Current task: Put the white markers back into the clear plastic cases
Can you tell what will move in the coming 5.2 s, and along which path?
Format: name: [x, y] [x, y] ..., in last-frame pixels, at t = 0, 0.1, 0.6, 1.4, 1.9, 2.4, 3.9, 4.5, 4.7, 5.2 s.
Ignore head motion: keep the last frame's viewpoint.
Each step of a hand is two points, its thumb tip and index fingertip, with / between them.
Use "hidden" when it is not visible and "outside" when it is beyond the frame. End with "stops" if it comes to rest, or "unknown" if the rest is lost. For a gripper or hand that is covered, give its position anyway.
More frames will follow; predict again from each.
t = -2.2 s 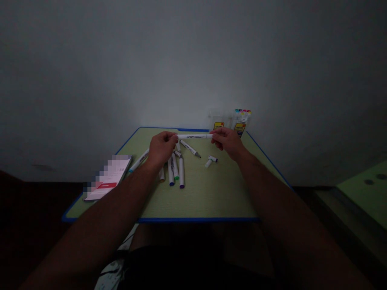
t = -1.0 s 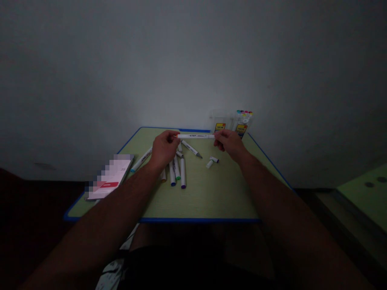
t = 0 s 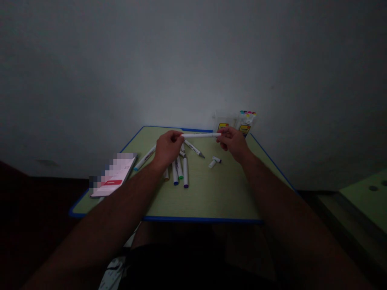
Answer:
white marker with orange ends: [201, 135] [202, 135] [202, 134] [202, 135] [201, 135] [203, 135] [232, 130] [254, 114] [273, 110] [268, 103]
right hand: [216, 137]/[218, 133] [216, 137]/[219, 133] [217, 130]/[220, 136] [220, 127]/[221, 138] [217, 134]/[220, 135] [220, 134]/[221, 131] [235, 124]/[239, 118] [275, 108]/[277, 106] [295, 104]/[299, 103] [285, 91]/[293, 87]

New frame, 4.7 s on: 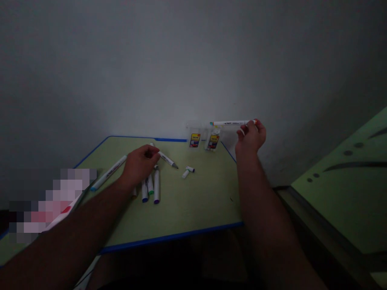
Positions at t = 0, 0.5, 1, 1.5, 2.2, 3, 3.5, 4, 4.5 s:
white marker with orange ends: [235, 123] [231, 117] [220, 125] [211, 136] hidden hidden hidden hidden hidden
white marker with purple ends: [157, 185] [157, 185] [157, 185] [157, 185] [157, 185] [157, 185] [158, 186] [175, 183] [178, 179]
left hand: [159, 154]/[159, 152] [159, 154]/[159, 153] [159, 154]/[159, 153] [160, 154]/[160, 153] [153, 150]/[153, 149] [148, 150]/[150, 150] stops
right hand: [250, 119]/[253, 119] [243, 108]/[248, 106] [224, 113]/[224, 112] [215, 125]/[215, 125] [193, 144]/[194, 150] [186, 156]/[183, 157] [158, 189]/[155, 181] [164, 184]/[171, 176] [174, 175]/[173, 168]

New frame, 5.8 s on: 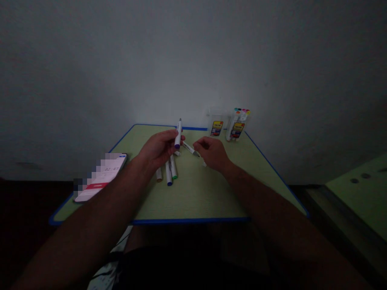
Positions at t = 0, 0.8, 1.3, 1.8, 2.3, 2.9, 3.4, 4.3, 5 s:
white marker with purple ends: [178, 135] [169, 131] [168, 132] [168, 131] [169, 130] [179, 128] [183, 131] [185, 134] [187, 135]
white marker cap with purple end: [177, 153] [176, 152] [185, 157] [188, 150] [198, 143] [204, 136] [207, 133] [212, 132] [218, 133]
left hand: [180, 135]/[183, 133] [170, 133]/[172, 129] [170, 132]/[171, 129] [170, 132]/[171, 128] [171, 133]/[173, 130] [180, 140]/[178, 133] [181, 142]/[180, 134] [182, 143]/[182, 136] [182, 142]/[184, 138]
right hand: [194, 144]/[195, 149] [184, 161]/[176, 154] [184, 161]/[186, 156] [189, 153]/[184, 151] [196, 146]/[192, 143] [202, 138]/[204, 134] [206, 133]/[210, 128] [212, 129]/[212, 129] [218, 130]/[214, 127]

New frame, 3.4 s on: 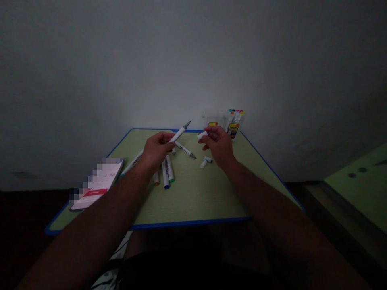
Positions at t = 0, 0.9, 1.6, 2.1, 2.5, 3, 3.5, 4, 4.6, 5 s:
white marker with purple ends: [178, 134] [181, 136] [183, 137] [183, 139] [184, 140] [183, 140] [184, 141] [184, 141] stops
white marker cap with purple end: [203, 135] [207, 134] [213, 135] [213, 135] [212, 134] [206, 134] [198, 137] stops
left hand: [177, 145]/[176, 137] [178, 145]/[178, 139] [178, 145]/[180, 141] [178, 144]/[181, 140] [179, 146]/[181, 141] [178, 145]/[182, 141] [176, 145]/[180, 140] [179, 144]/[180, 140] [181, 145]/[181, 144] [182, 144]/[183, 142]
right hand: [201, 135]/[205, 130] [207, 130]/[207, 131] [213, 131]/[209, 129] [213, 130]/[210, 129] [213, 131]/[209, 129] [209, 132]/[208, 130] [201, 136]/[201, 134] [199, 138]/[201, 136] stops

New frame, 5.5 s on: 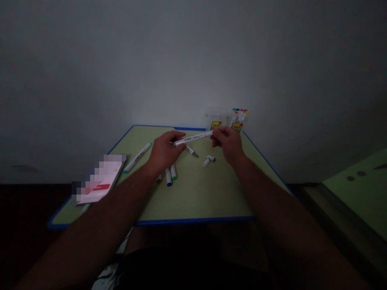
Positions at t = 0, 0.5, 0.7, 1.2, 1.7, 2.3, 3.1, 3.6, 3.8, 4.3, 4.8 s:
white marker with purple ends: [192, 138] [192, 138] [192, 138] [192, 137] [192, 137] [193, 137] [197, 137] [197, 137] [199, 138] [200, 139] [198, 135]
left hand: [184, 145]/[185, 135] [183, 144]/[183, 139] [182, 142]/[183, 138] [182, 141]/[183, 138] [182, 142]/[183, 138] [182, 139]/[183, 137] [181, 135]/[181, 145] [186, 141]/[185, 134] [188, 142]/[188, 135] [189, 143]/[191, 136] [180, 145]/[182, 142]
right hand: [212, 128]/[214, 133] [212, 128]/[214, 133] [211, 129]/[214, 133] [211, 128]/[213, 132] [211, 130]/[212, 131] [212, 127]/[213, 133] [215, 124]/[215, 137] [214, 134]/[213, 136] [213, 136]/[211, 136] [213, 137]/[211, 136] [213, 132]/[215, 125]

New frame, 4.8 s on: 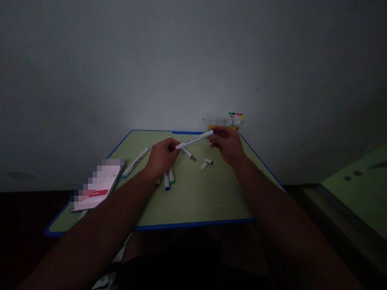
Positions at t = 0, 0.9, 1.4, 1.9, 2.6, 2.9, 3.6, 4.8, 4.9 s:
white marker with purple ends: [195, 139] [195, 140] [196, 138] [236, 119] [251, 110] [244, 116] [231, 129] hidden hidden
white marker cap with purple end: [210, 133] [208, 134] [211, 132] [257, 117] [267, 103] hidden hidden hidden hidden
left hand: [178, 149]/[180, 147] [179, 150]/[180, 148] [180, 149]/[178, 146] [181, 150]/[179, 146] [181, 149]/[180, 147] [181, 149]/[181, 147] [181, 149]/[181, 147] [159, 137]/[161, 138] [156, 135]/[157, 136]
right hand: [210, 136]/[212, 129] [206, 136]/[210, 131] [209, 133]/[212, 132] [254, 114]/[254, 117] [264, 102]/[267, 103] unknown

